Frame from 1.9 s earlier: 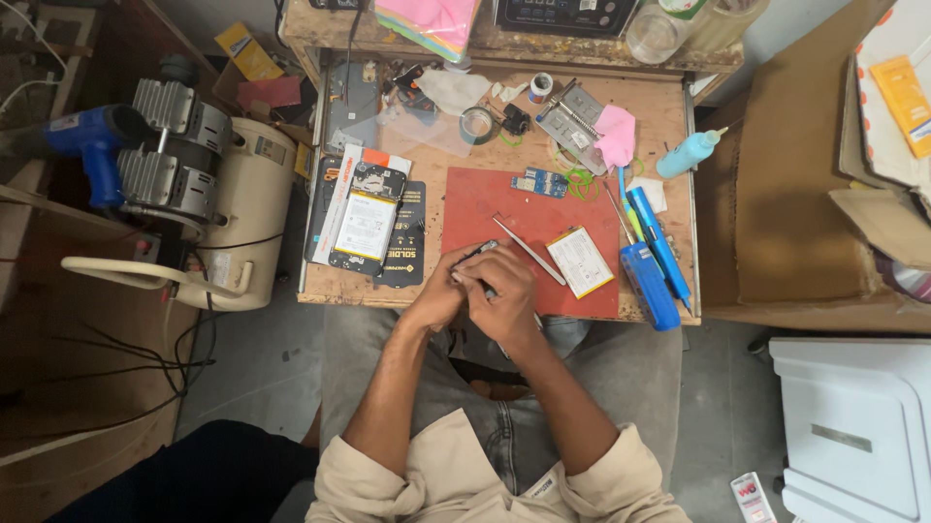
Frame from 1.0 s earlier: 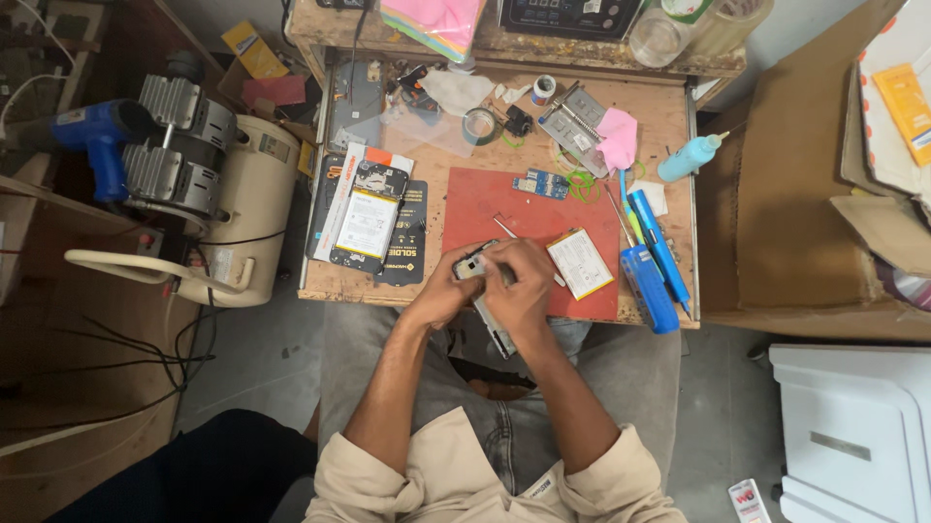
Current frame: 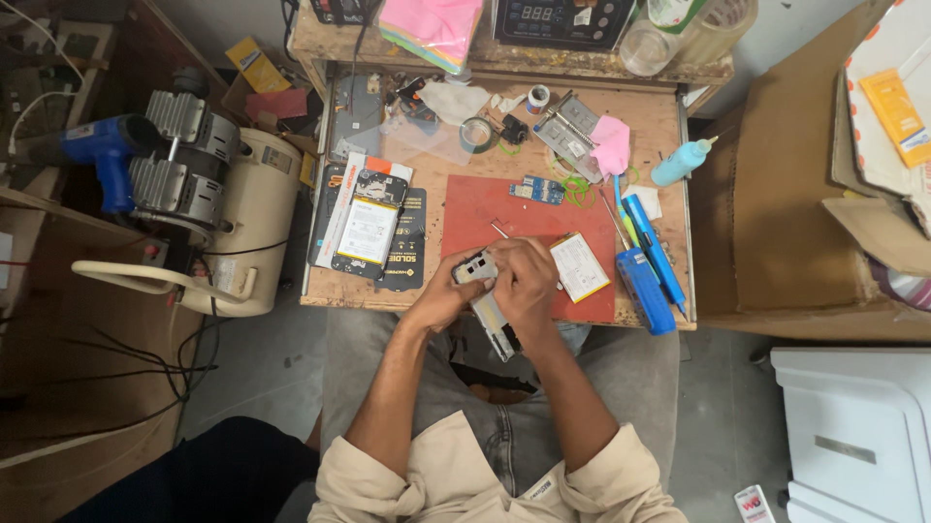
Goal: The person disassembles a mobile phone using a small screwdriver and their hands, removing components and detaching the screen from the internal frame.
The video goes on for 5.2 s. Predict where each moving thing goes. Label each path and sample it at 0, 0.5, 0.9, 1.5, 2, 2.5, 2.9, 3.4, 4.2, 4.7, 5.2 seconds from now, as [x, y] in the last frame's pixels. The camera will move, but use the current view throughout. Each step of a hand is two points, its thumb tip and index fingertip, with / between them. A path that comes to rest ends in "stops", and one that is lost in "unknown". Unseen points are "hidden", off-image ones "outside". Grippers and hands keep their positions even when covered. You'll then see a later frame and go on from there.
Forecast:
silver phone frame: [487, 305] [481, 304] [484, 306] [492, 309] [486, 299] [487, 301] [487, 301] [482, 298] [484, 291] [466, 265] [476, 280]
left hand: [482, 285]/[480, 253] [478, 281]/[476, 250] [481, 283]/[484, 255] [483, 290]/[494, 252] [481, 280]/[486, 246] [484, 278]/[486, 244] [483, 281]/[486, 245] [481, 269]/[478, 237] [474, 276]/[473, 234] [439, 264]/[423, 234] [461, 270]/[440, 251]
right hand: [506, 257]/[497, 253] [487, 273]/[475, 265] [495, 258]/[496, 256] [537, 247]/[539, 236] [505, 244]/[506, 241] [496, 251]/[499, 247] [498, 248]/[501, 246] [472, 269]/[475, 265] [531, 233]/[538, 230] [513, 231]/[508, 223] [482, 242]/[486, 232]

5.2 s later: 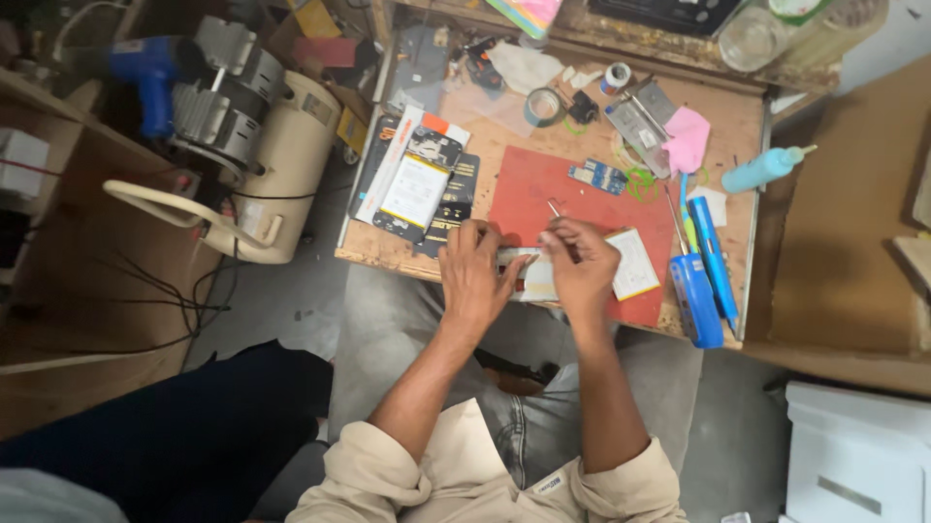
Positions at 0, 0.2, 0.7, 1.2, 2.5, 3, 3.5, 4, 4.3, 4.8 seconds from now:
silver phone frame: [535, 276] [535, 280] [535, 289] [553, 286] [550, 251] [549, 258] [563, 260] [557, 256] stops
metal tweezers: [557, 214] [557, 214] [557, 214] [595, 230] [604, 229] stops
left hand: [522, 263]/[503, 239] [525, 296]/[514, 229] [493, 319]/[493, 257] [518, 318]/[516, 250] [528, 311]/[497, 234] [530, 307]/[508, 232] [520, 314]/[503, 243] [517, 298]/[497, 244] stops
right hand: [547, 236]/[553, 226] [533, 251]/[538, 241] [603, 238]/[603, 234] [618, 229]/[623, 222] [581, 236]/[587, 229] [583, 247]/[589, 237] [518, 261]/[521, 252] [515, 250]/[518, 241] [513, 251]/[516, 242] [518, 261]/[517, 256]

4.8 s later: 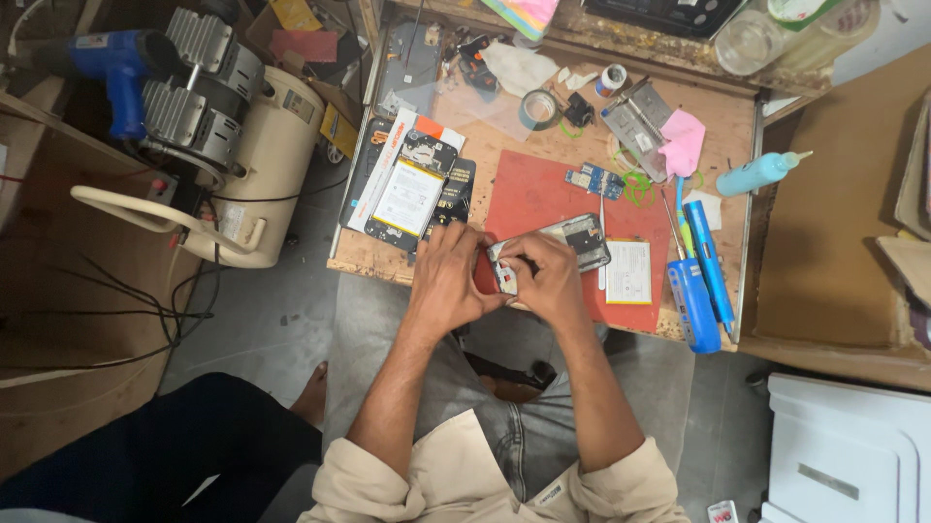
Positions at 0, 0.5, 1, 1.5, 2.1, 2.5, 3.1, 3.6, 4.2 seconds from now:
silver phone frame: [548, 254] [550, 256] [550, 256] [541, 262] [530, 267] stops
right hand: [509, 258]/[508, 253] [508, 246]/[517, 243] [521, 243]/[529, 249] [570, 234]/[575, 232] [571, 233]/[577, 232] [571, 234]/[576, 233] [579, 227]/[585, 231] [544, 247]/[552, 249] [586, 234]/[593, 236]

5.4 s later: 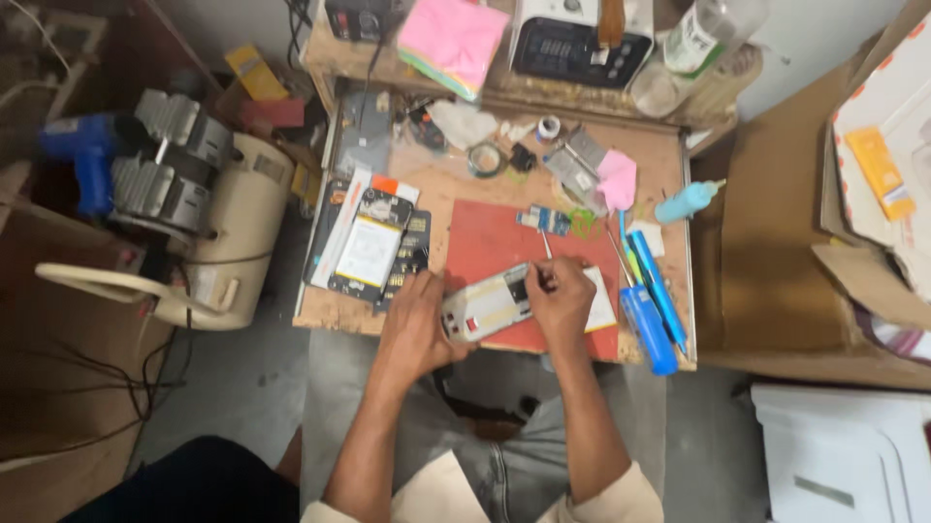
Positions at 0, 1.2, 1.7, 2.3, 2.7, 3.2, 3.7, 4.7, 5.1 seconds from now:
right hand: [531, 262]/[539, 265] [527, 263]/[535, 263] [521, 266]/[528, 266] [505, 267]/[513, 267] [517, 270]/[524, 272] [516, 269]/[522, 273] [480, 282]/[488, 283] stops

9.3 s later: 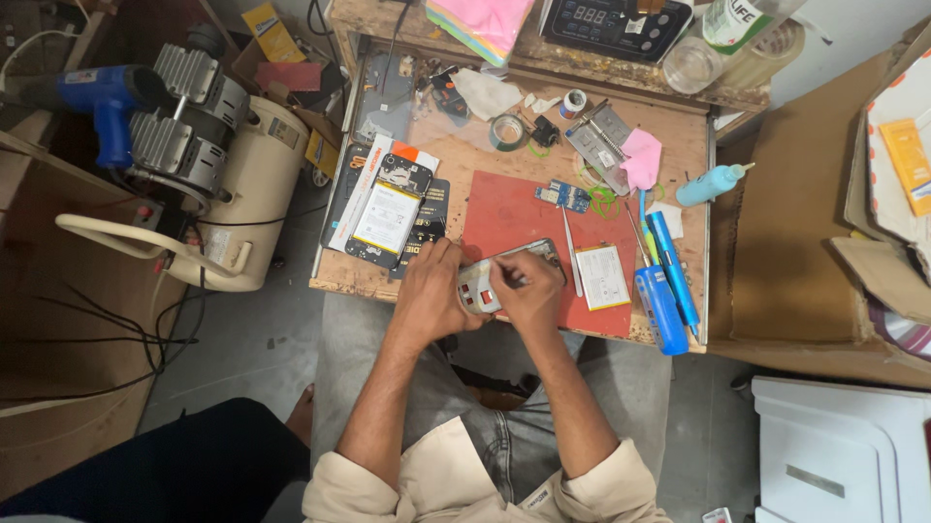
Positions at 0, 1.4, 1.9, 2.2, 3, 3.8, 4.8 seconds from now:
silver phone frame: [508, 278] [510, 278] [507, 293] stops
left hand: [479, 316]/[467, 266] [481, 317]/[468, 266] [505, 310]/[488, 270] [491, 306]/[501, 256] [491, 305]/[501, 272] stops
right hand: [494, 264]/[502, 262] [493, 260]/[499, 260] [542, 248]/[541, 245] [521, 269]/[525, 261] [506, 271]/[509, 263] stops

